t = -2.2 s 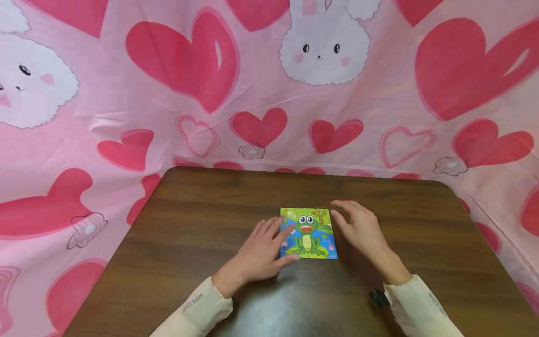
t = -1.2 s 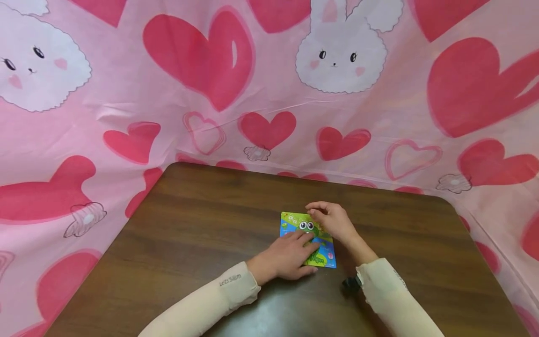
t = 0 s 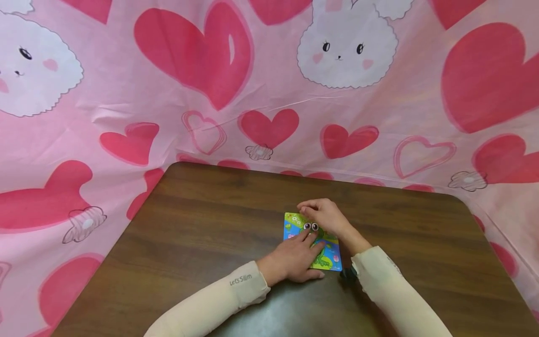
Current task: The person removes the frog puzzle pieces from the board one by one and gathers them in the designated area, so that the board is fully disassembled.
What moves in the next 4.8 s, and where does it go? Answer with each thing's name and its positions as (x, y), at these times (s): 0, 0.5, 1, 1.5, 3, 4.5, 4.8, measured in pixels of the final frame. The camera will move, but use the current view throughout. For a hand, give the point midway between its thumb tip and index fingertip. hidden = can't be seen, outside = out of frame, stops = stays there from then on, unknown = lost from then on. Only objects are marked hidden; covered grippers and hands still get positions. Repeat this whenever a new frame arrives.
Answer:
right hand: (300, 210) (294, 210) (290, 211) (288, 211) (287, 213) (288, 221) (288, 221)

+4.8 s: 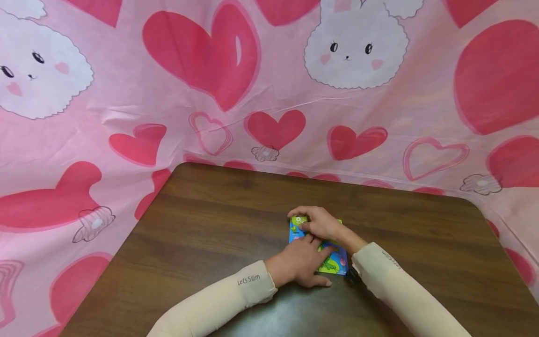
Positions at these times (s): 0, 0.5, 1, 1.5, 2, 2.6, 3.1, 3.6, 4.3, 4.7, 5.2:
green and blue corner puzzle piece: (298, 224) (299, 222) (308, 213) (326, 212) (342, 213) (360, 218) (372, 222) (379, 229) stops
right hand: (293, 223) (296, 219) (304, 210) (322, 206) (339, 206) (358, 210) (371, 214) (378, 221) (379, 225) stops

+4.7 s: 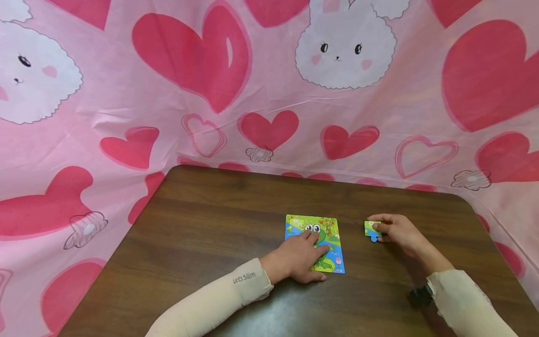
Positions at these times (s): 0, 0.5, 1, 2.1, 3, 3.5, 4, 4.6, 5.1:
right hand: (372, 225) (373, 225) (375, 223) (382, 219) (365, 210) (352, 207) (340, 208) (327, 209) (323, 209)

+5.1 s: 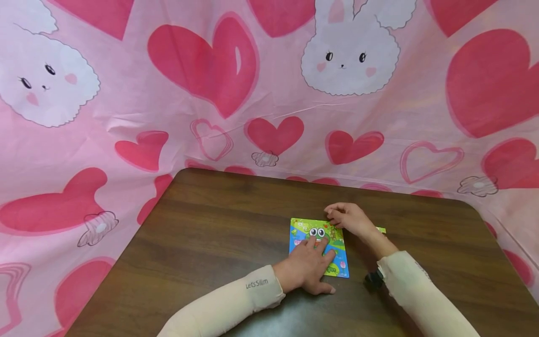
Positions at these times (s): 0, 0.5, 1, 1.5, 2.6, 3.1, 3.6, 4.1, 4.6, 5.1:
right hand: (328, 213) (320, 213) (316, 214) (311, 217) (309, 218) (311, 219) (313, 222) stops

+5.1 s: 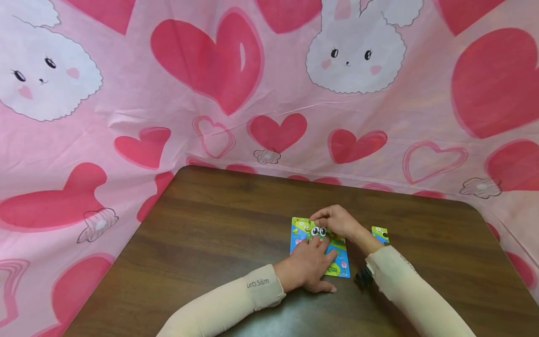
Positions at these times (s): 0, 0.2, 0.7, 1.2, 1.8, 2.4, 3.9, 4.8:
puzzle piece with frog eyes: (319, 228) (319, 228) (322, 223) (326, 224) (337, 221) (353, 220) (413, 233) (422, 241)
right hand: (314, 223) (314, 223) (316, 218) (321, 217) (334, 212) (349, 210) (411, 225) (419, 234)

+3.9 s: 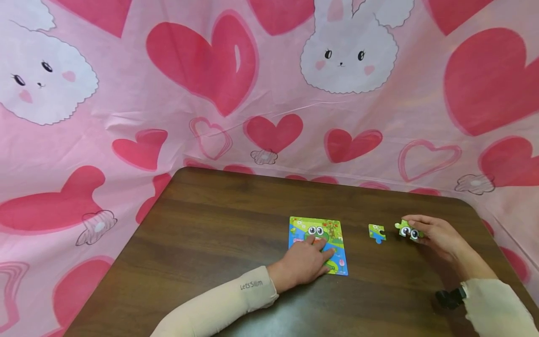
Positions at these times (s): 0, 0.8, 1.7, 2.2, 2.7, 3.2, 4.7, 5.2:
puzzle piece with frog eyes: (408, 230) (417, 238) stops
right hand: (406, 223) (414, 231) (411, 226) (412, 227) (416, 227) (418, 223) (367, 209) (349, 210)

